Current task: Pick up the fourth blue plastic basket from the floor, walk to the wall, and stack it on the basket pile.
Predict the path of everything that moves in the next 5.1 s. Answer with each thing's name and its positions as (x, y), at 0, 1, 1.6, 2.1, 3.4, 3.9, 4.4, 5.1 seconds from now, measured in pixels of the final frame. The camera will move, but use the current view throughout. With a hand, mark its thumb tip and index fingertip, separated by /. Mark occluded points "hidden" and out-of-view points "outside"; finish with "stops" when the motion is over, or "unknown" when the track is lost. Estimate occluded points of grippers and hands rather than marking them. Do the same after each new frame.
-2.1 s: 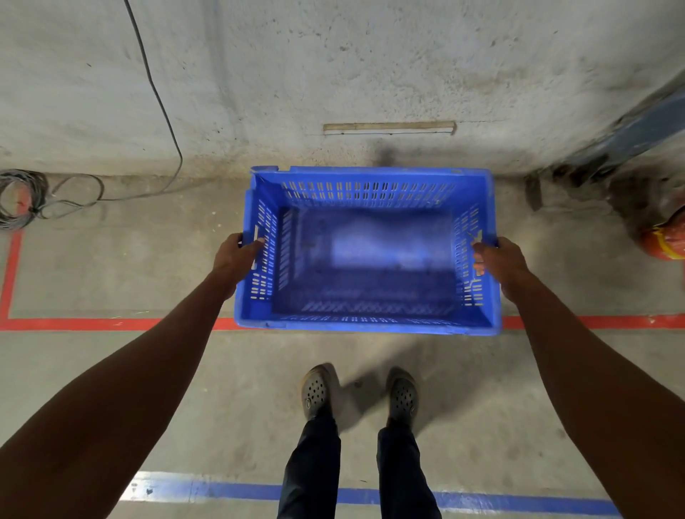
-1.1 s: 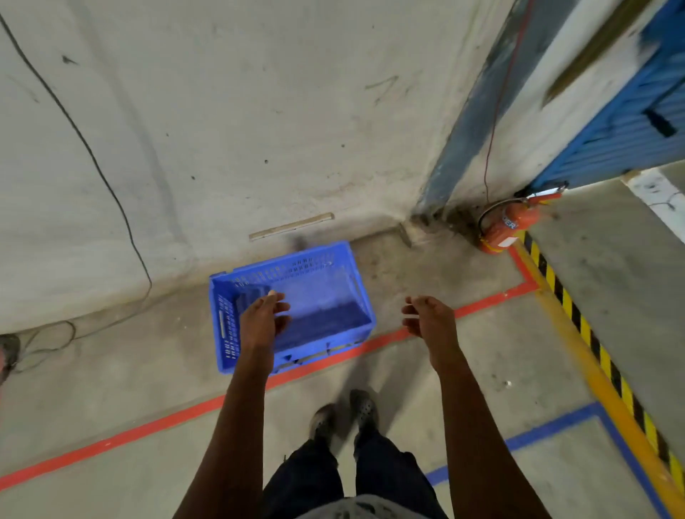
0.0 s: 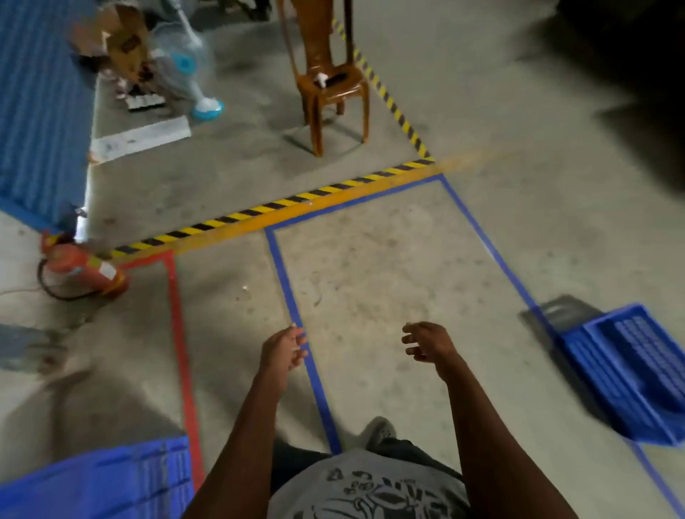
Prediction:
blue plastic basket with lattice bottom: (634, 375) (634, 375) (634, 375) (634, 375) (638, 371) outside outside outside
left hand: (296, 330)/(303, 335) (581, 257)/(580, 264) outside outside (619, 316)/(616, 316) outside outside outside
right hand: (409, 328)/(404, 335) outside outside outside outside outside outside outside

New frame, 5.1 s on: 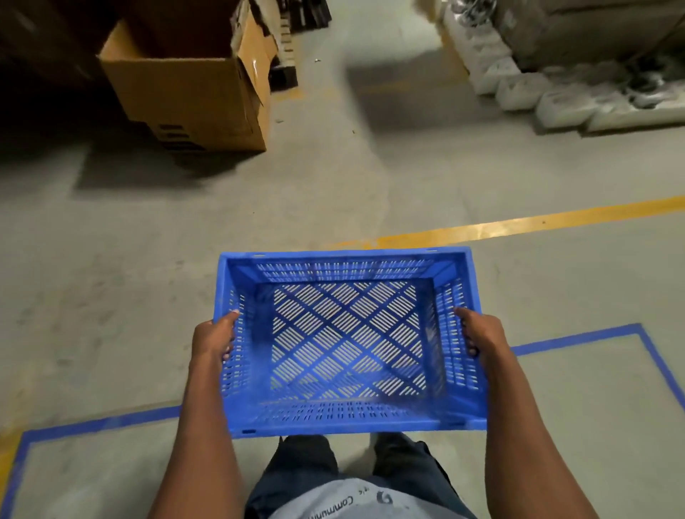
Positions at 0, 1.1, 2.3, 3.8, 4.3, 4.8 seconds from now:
blue plastic basket with lattice bottom: (351, 340) outside hidden hidden hidden hidden
left hand: (237, 314)/(231, 330) outside unknown
right hand: (454, 311)/(466, 325) outside unknown

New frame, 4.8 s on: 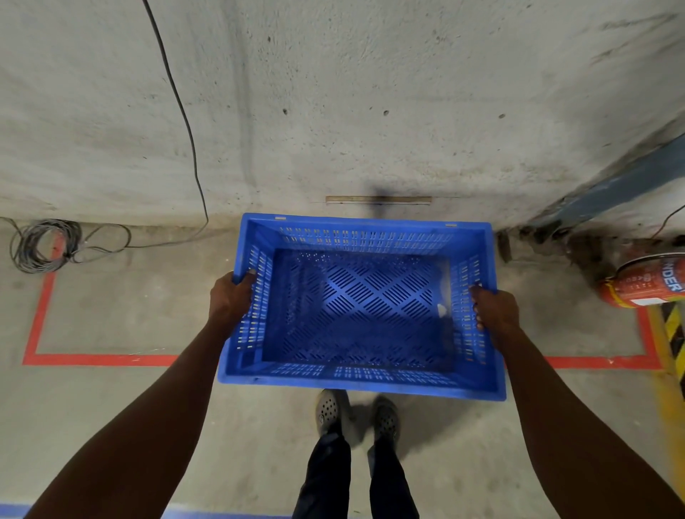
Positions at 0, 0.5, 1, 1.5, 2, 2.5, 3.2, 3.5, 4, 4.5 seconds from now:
blue plastic basket with lattice bottom: (364, 306) (362, 306) (363, 306) (362, 307) (361, 317) (361, 321) (365, 322) (369, 316) (373, 319) (367, 321)
left hand: (252, 271)/(249, 291) (252, 272)/(247, 291) (252, 270)/(249, 287) (251, 293)/(242, 295) (241, 337)/(237, 331) (242, 337)/(237, 327) (246, 340)/(240, 327) (249, 337)/(242, 323) (249, 339)/(243, 326) (244, 338)/(236, 328)
right hand: (470, 287)/(471, 304) (471, 286)/(472, 304) (472, 278)/(474, 304) (478, 314)/(487, 311) (482, 357)/(501, 317) (482, 352)/(495, 317) (486, 346)/(498, 314) (486, 343)/(498, 312) (488, 350)/(504, 316) (483, 358)/(498, 323)

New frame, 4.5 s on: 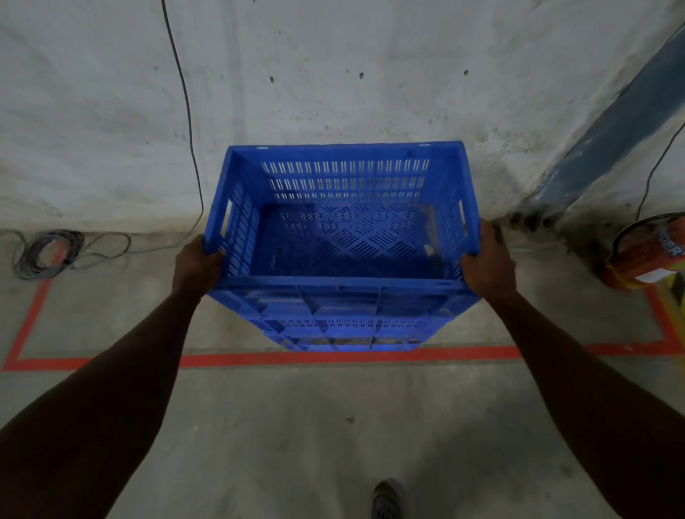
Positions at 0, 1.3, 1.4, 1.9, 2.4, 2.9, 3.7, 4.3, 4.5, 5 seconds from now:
left hand: (221, 255)/(215, 249) (230, 262)/(222, 256) (227, 265)/(218, 258) (219, 258)/(211, 252) (227, 268)/(220, 261) (226, 274)/(221, 268) (220, 255)/(216, 251) (221, 266)/(217, 260) stops
right hand: (466, 258)/(478, 223) (474, 248)/(487, 219) (472, 244)/(483, 217) (464, 260)/(476, 229) (478, 260)/(487, 228) (479, 257)/(485, 225) (471, 261)/(478, 227) (476, 259)/(481, 225) (474, 265)/(478, 230) (477, 258)/(482, 225)

